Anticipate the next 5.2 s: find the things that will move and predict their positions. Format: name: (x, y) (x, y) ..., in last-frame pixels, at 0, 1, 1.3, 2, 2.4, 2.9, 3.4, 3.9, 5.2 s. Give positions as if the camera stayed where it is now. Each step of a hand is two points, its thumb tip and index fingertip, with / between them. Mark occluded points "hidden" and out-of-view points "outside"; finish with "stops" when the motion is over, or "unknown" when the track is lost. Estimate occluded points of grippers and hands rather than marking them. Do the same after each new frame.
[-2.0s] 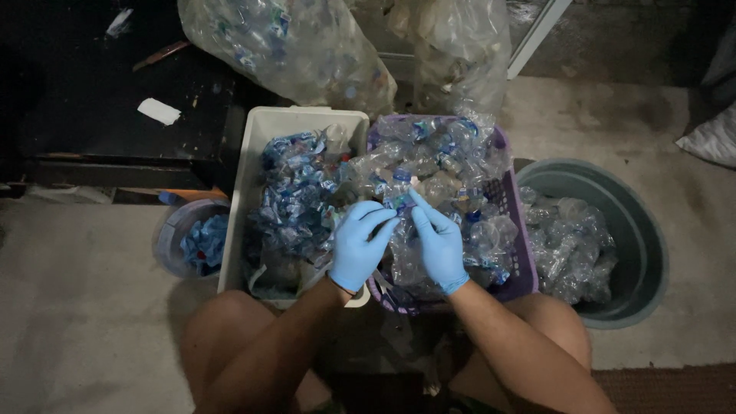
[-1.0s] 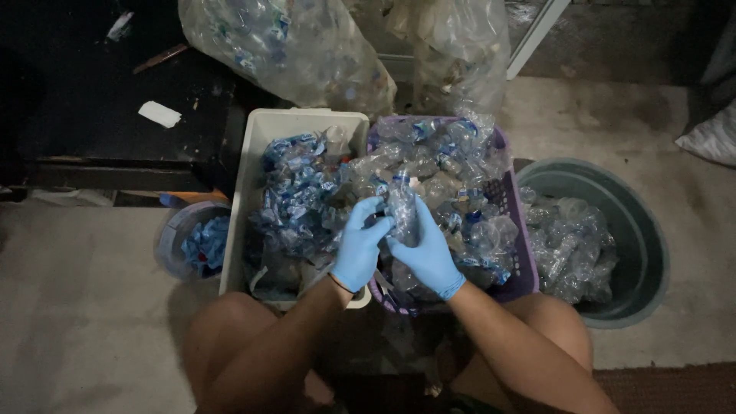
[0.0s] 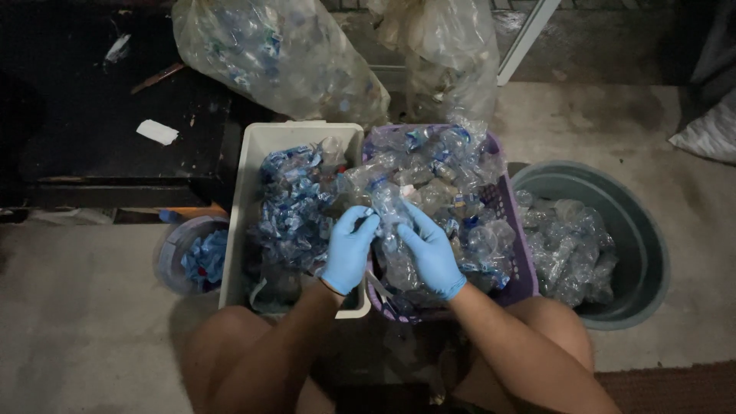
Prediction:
clear plastic bottle with blue neck ring: (393, 233) (399, 224) (402, 216) (371, 239) (367, 247) (364, 249) (363, 253) (366, 261) (564, 237)
blue plastic bottle label: (375, 223) (373, 225) (330, 212) hidden hidden hidden hidden hidden hidden
left hand: (380, 217)/(376, 214) (385, 227)/(380, 216) (333, 207)/(334, 200) (387, 221)/(378, 210) (373, 203)/(364, 226) (368, 200)/(371, 211) (369, 204)/(353, 217) (363, 228)/(357, 231) (393, 255)/(399, 250)
right hand: (396, 224)/(400, 199) (378, 242)/(383, 218) (383, 236)/(392, 226) (362, 264)/(378, 258) (363, 268)/(365, 263) (351, 277)/(360, 263) (349, 271)/(350, 266) (371, 277)/(375, 272) (555, 251)/(555, 258)

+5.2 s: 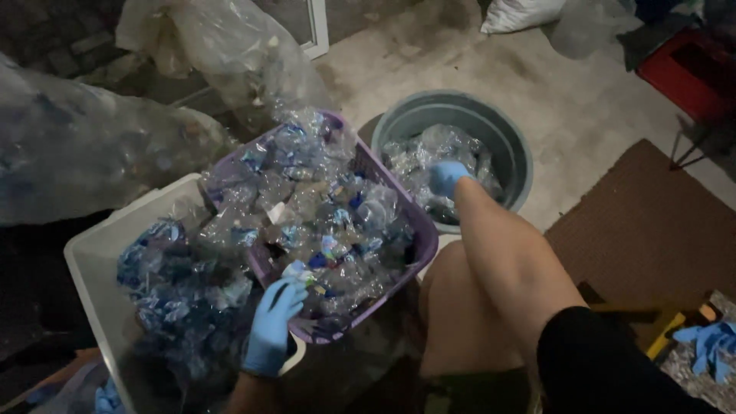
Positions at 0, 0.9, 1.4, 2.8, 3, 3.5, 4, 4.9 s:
clear plastic Aqua bottle: hidden hidden hidden (234, 292) (248, 298) (229, 310) (241, 305) (243, 313)
blue and white Aqua label: hidden hidden hidden (230, 282) (240, 288) (218, 300) (224, 292) (222, 293)
left hand: (290, 288)/(295, 277) (342, 321)/(335, 301) (328, 332)/(318, 323) (203, 285)/(199, 268) (239, 280)/(230, 271) (200, 280)/(196, 275) (211, 274)/(211, 273) (215, 269)/(219, 269)
right hand: (437, 183)/(441, 188) (343, 173)/(346, 169) (317, 207)/(299, 189) (245, 321)/(241, 249) (246, 341)/(236, 270) (262, 339)/(238, 296) (278, 345)/(256, 310) (278, 365)/(271, 363)

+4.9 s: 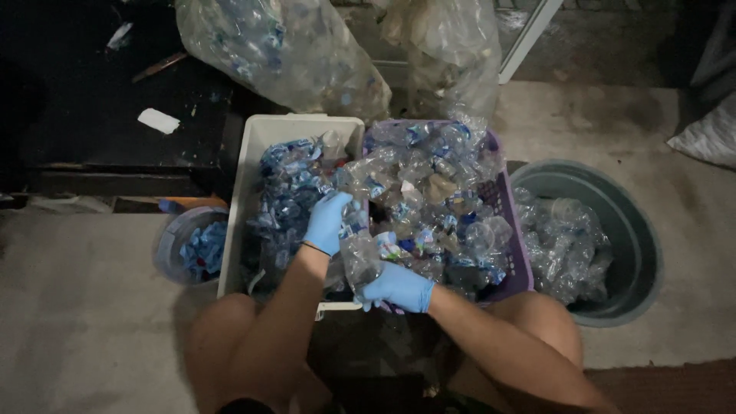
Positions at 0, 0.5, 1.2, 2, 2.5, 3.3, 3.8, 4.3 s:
clear plastic Aqua bottle: (355, 244) (370, 218) (351, 212) (344, 211) (355, 213) (338, 205) (367, 221) (393, 232)
blue and white Aqua label: (351, 219) (366, 200) (342, 189) (335, 186) (352, 190) (328, 181) (367, 197) (383, 215)
dark-handled scissors: (389, 296) (389, 296) (377, 287) (401, 239) (397, 250) (378, 284) (384, 292) (384, 292)
left hand: (352, 198)/(353, 200) (392, 227)/(369, 201) (369, 203)/(324, 187) (343, 205)/(357, 191) (357, 211)/(342, 189) (337, 202)/(345, 192) (368, 216)/(366, 185) (392, 224)/(372, 213)
right hand: (362, 299)/(357, 294) (360, 287)/(368, 235) (381, 312)/(391, 293) (411, 250)/(383, 237) (398, 256)/(381, 251) (380, 301)/(388, 285) (400, 211)/(397, 200) (397, 216)/(400, 211)

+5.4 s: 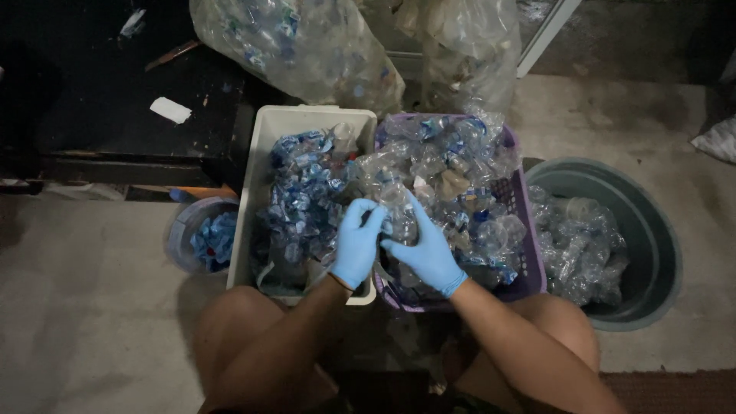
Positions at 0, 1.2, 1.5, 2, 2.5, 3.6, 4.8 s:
clear plastic Aqua bottle: (400, 228) (400, 225) (407, 227) (410, 234) (414, 232) (380, 247) (375, 241)
blue and white Aqua label: (385, 222) (385, 209) (396, 217) (385, 224) (328, 195) hidden hidden
left hand: (380, 207)/(379, 209) (394, 213)/(390, 208) (397, 215)/(378, 199) (382, 214)/(380, 210) (325, 190)/(324, 193) (385, 210)/(378, 204) (380, 202)/(367, 211)
right hand: (379, 244)/(404, 187) (414, 211)/(418, 193) (393, 218)/(401, 196) (397, 218)/(406, 201) (402, 213)/(409, 201) (356, 278)/(359, 253) (369, 274)/(366, 251)

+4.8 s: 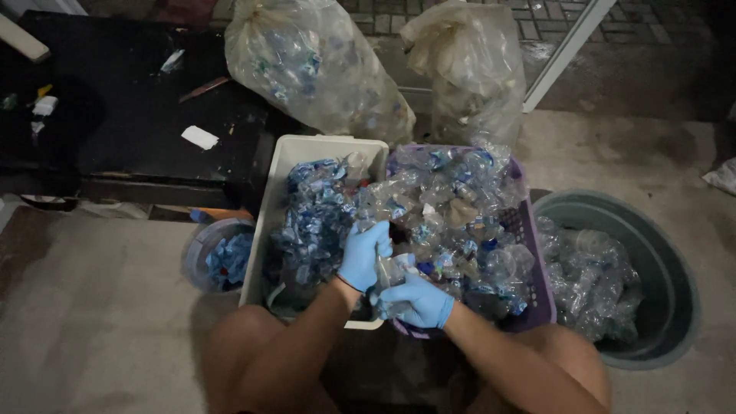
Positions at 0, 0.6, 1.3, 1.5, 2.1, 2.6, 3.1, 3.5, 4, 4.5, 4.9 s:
clear plastic Aqua bottle: (384, 265) (383, 260) (386, 259) (382, 264) (380, 273) (414, 230) (575, 208) (646, 253) (622, 263) hidden hidden
left hand: (390, 226)/(377, 234) (386, 238)/(381, 243) (391, 213)/(382, 236) (379, 224)/(374, 239) (376, 249)/(383, 258) (398, 215)/(383, 211) (432, 265)/(431, 255) (415, 273)/(417, 268) (419, 275)/(421, 271) (429, 297)/(430, 284) (418, 266)/(410, 264)
right hand: (378, 296)/(376, 274) (387, 285)/(391, 274) (373, 278)/(383, 288) (386, 286)/(384, 277) (391, 294)/(392, 289) (416, 261)/(429, 240) (564, 227)/(588, 222) (647, 257)/(646, 264) (635, 282)/(631, 300) (543, 223)/(551, 219) (448, 229)/(454, 218)

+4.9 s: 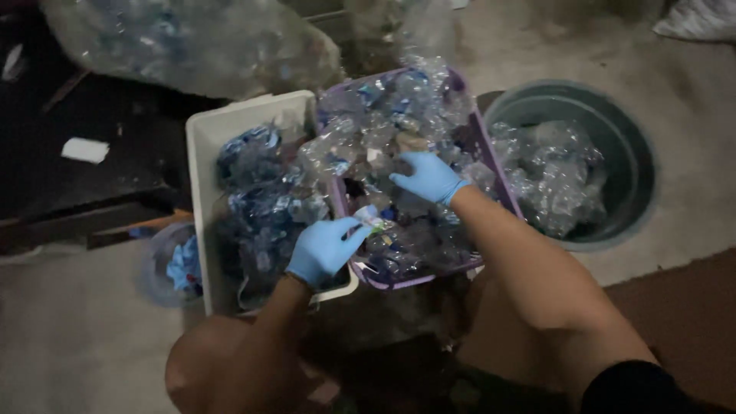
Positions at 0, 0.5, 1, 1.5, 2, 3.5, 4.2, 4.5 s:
dark-handled scissors: (374, 269) (374, 269) (374, 269) (374, 269) (369, 264) (353, 237) (370, 222) (372, 252)
crumpled clear bottle with white label: (375, 156) (376, 157) (353, 162) (363, 213) (312, 185) (295, 184) stops
left hand: (368, 231)/(361, 230) (357, 233)/(350, 224) (341, 229)/(325, 186) (374, 249)/(355, 174) (335, 189)/(326, 173) (275, 171)/(285, 163) (272, 173)/(284, 167) (275, 171)/(282, 170)
right hand: (394, 177)/(398, 163) (376, 177)/(384, 162) (376, 174)/(379, 162) (375, 200)/(367, 186) (379, 269)/(384, 260) (347, 248)/(339, 246) (377, 235)/(378, 224) (379, 257)/(384, 249)

